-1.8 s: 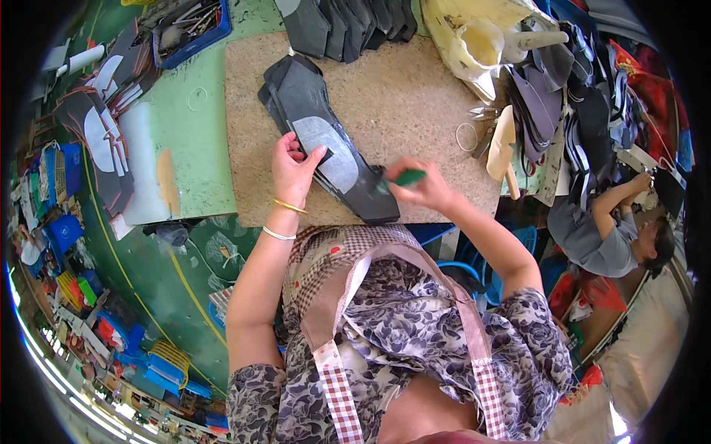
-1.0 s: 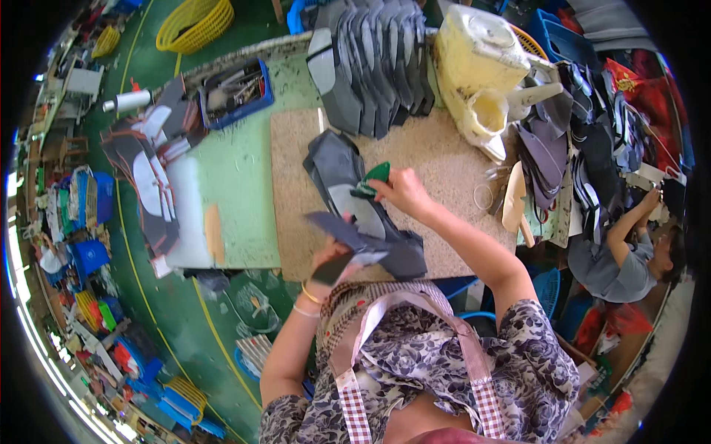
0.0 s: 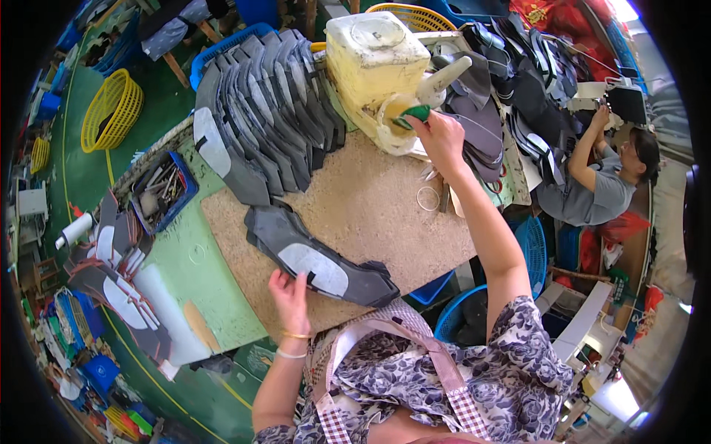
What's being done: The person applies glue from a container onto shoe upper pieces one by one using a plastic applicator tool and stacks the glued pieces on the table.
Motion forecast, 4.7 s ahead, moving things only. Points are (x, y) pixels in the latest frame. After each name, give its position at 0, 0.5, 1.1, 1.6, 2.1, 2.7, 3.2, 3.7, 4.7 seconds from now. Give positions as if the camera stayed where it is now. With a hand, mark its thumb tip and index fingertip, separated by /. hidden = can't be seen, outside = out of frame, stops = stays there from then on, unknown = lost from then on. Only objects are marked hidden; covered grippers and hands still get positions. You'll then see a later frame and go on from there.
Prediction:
green glue brush: (413, 115) (346, 210) (403, 269) (409, 249) (333, 225) (347, 237) (411, 120) (318, 202) (367, 237)
long dark shoe piece with gray patch: (315, 262) (321, 267) (322, 262) (321, 265) (318, 266) (204, 149) (220, 144) stops
left hand: (298, 270)/(279, 264) (327, 266)/(295, 261) (324, 266)/(293, 259) (322, 268)/(297, 260) (335, 288)/(324, 270) (190, 161)/(187, 137) (221, 229)/(222, 226) (333, 275)/(310, 268) (332, 271)/(311, 265)
right hand: (408, 118)/(416, 117) (347, 207)/(344, 210) (393, 270)/(392, 263) (396, 257)/(396, 254) (332, 230)/(334, 224) (347, 241)/(345, 236) (412, 119)/(422, 119) (318, 207)/(319, 205) (364, 245)/(362, 243)

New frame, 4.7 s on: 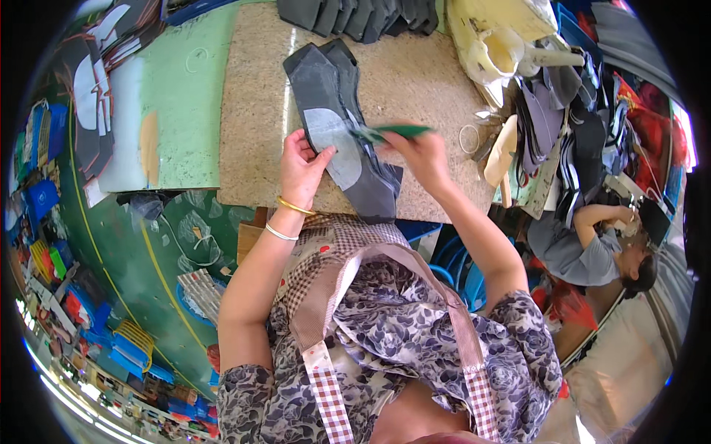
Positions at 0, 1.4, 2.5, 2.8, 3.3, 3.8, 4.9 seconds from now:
green glue brush: (394, 132) (413, 173) (510, 51) (508, 52) (325, 62) (390, 144) (510, 101)
long dark shoe piece with gray patch: (336, 140) (330, 135) outside stops
long dark shoe piece with gray patch: hidden (367, 185) (332, 126) (329, 121) (319, 122) (318, 123) outside
left hand: (332, 148)/(311, 132) (326, 159)/(317, 145) (315, 139)/(299, 121) (312, 133)/(304, 119) (312, 133)/(300, 122) (312, 130)/(300, 118) outside
right hand: (387, 137)/(385, 136) (403, 174)/(404, 176) (502, 51)/(506, 58) (513, 51)/(513, 58) (329, 62)/(332, 66) (385, 144)/(389, 136) (507, 103)/(506, 104)

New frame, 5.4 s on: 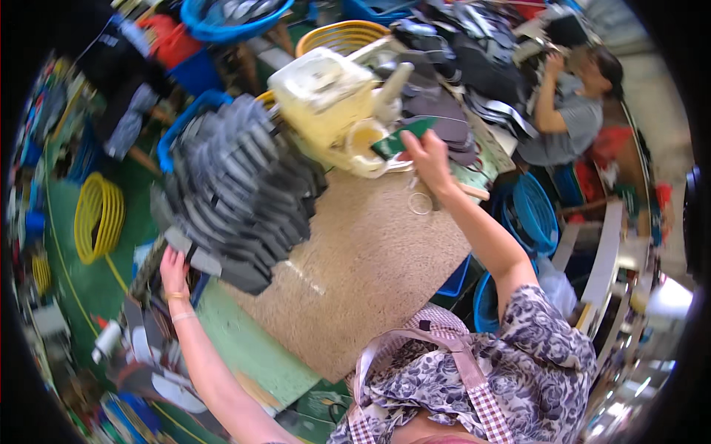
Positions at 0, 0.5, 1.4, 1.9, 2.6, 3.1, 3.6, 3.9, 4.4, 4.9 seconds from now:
long dark shoe piece with gray patch: (200, 249) (229, 229) stops
stack of dark brown notched shoe uppers: (447, 124) (432, 119) (487, 155) (363, 226) (331, 295) (347, 301) (371, 279) (411, 297) (392, 298) (373, 284)
dark brown notched shoe upper: hidden hidden hidden hidden (329, 296) (344, 303) (372, 281) (413, 300) (393, 304) (372, 291)
white elastic band: (442, 119) (438, 115) (507, 154) (400, 252) (341, 316) (356, 323) (377, 289) hidden hidden hidden
left hand: (179, 250)/(174, 240) (219, 314)/(211, 307) (439, 250)/(423, 226) (344, 287)/(345, 260) (310, 329)/(314, 308) (323, 335)/(333, 313) (361, 313)/(364, 296) (397, 316)/(372, 294) (377, 347)/(362, 317) (355, 327)/(342, 302)
right hand: (406, 134)/(407, 141) (448, 123)/(470, 132) (503, 167)/(497, 159) (495, 222)/(490, 220) (371, 316)/(376, 262) (390, 328)/(385, 314) (414, 290)/(419, 285) (431, 158)/(442, 169) (388, 159)/(375, 145) (479, 101)/(478, 93)

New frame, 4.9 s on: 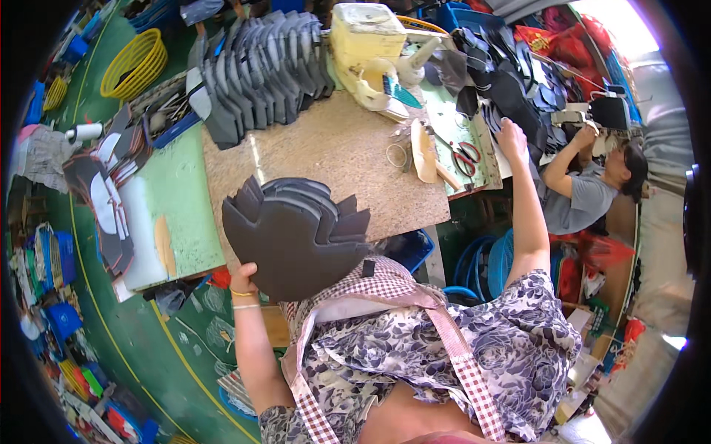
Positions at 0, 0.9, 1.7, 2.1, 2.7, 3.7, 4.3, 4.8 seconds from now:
green glue brush: (402, 93) (402, 93) (402, 93) (402, 93) (402, 93) (402, 93) (405, 96) (406, 72)
stack of dark brown notched shoe uppers: (295, 236) (291, 218) (296, 210) (297, 214) (291, 216) (311, 180) (303, 185) (303, 185)
dark brown notched shoe upper: (291, 244) (286, 225) (291, 214) (292, 219) (287, 221) (305, 183) (300, 187) (300, 187)
left hand: (254, 268)/(258, 240) (261, 223)/(248, 198) (318, 213)/(296, 172) (323, 212)/(295, 168) (322, 208)/(280, 170) (352, 183)/(329, 134) (317, 184)/(304, 161) (300, 191)/(279, 167)
right hand: (495, 128)/(498, 122) (443, 136)/(454, 130) (422, 158)/(423, 147) (353, 177)/(352, 171) (297, 195)/(304, 174) (373, 172)/(369, 155) (418, 105)/(411, 107) (404, 77)/(410, 83)

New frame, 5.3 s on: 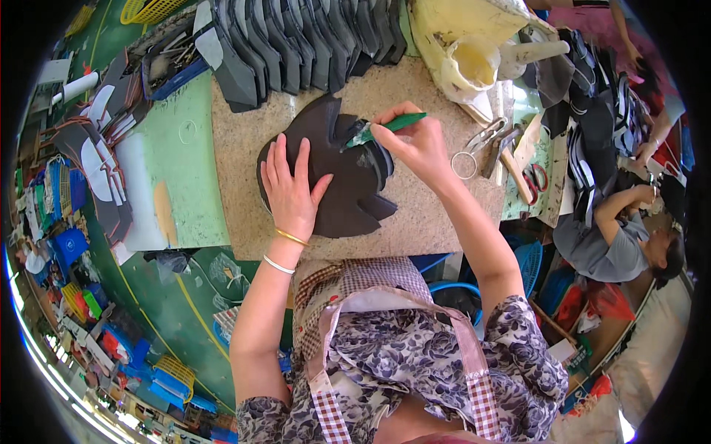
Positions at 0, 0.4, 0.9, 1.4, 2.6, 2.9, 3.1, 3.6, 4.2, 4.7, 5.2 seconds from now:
green glue brush: (384, 128) (402, 188) (374, 169) (332, 116) (429, 165) (394, 160) (418, 165) (492, 64) (410, 172) (427, 166) (342, 120)
dark brown notched shoe upper: (324, 171) (324, 171) (324, 171) (324, 171) (314, 163) (219, 138) (141, 79) (147, 70) stops
left hand: (327, 176)/(307, 140) (323, 171)/(304, 138) (314, 168)/(305, 135) (319, 168)/(303, 134) (296, 191)/(291, 191) (201, 144)/(191, 135) (138, 90)/(122, 91) (309, 170)/(272, 132) (334, 188)/(309, 144) (320, 176)/(310, 142) (318, 174)/(302, 135)
right hand: (384, 136)/(391, 131) (403, 185)/(405, 175) (382, 176)/(392, 167) (344, 124)/(346, 120) (423, 163)/(425, 162) (405, 157)/(409, 159) (437, 162)/(438, 164) (494, 65)/(499, 76) (396, 169)/(402, 162) (413, 168)/(423, 160) (349, 128)/(354, 122)

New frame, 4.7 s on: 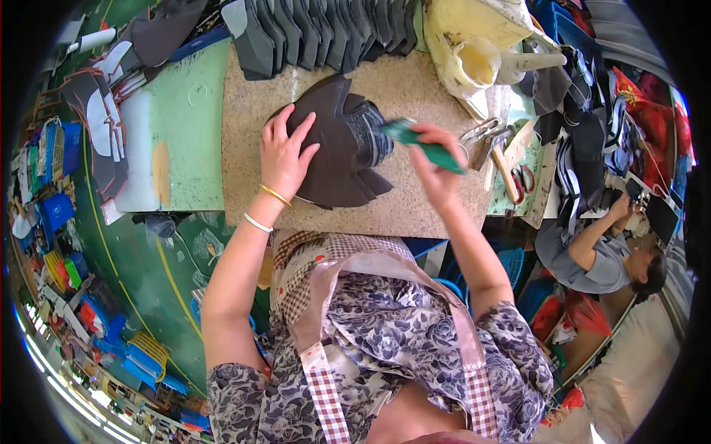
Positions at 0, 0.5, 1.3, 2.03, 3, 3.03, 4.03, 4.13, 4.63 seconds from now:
green glue brush: (422, 144) (350, 97) (399, 150) (506, 112) (390, 113) (393, 126) (360, 115) (354, 73) (449, 126)
dark brown notched shoe upper: (327, 144) (327, 144) (330, 137) (167, 36) stops
left hand: (317, 149)/(313, 115) (316, 147)/(307, 107) (310, 156)/(306, 153) (148, 51)/(119, 56) (326, 154)/(309, 109) (325, 154)/(307, 109) (321, 142)/(310, 105) (321, 144)/(309, 104) (310, 156)/(305, 153)
right hand: (407, 150)/(418, 143) (352, 106)/(357, 102) (405, 146)/(402, 146) (499, 108)/(505, 105) (390, 122)/(393, 121) (393, 130)/(395, 129) (360, 117)/(365, 114) (352, 87)/(357, 86) (448, 119)/(443, 120)

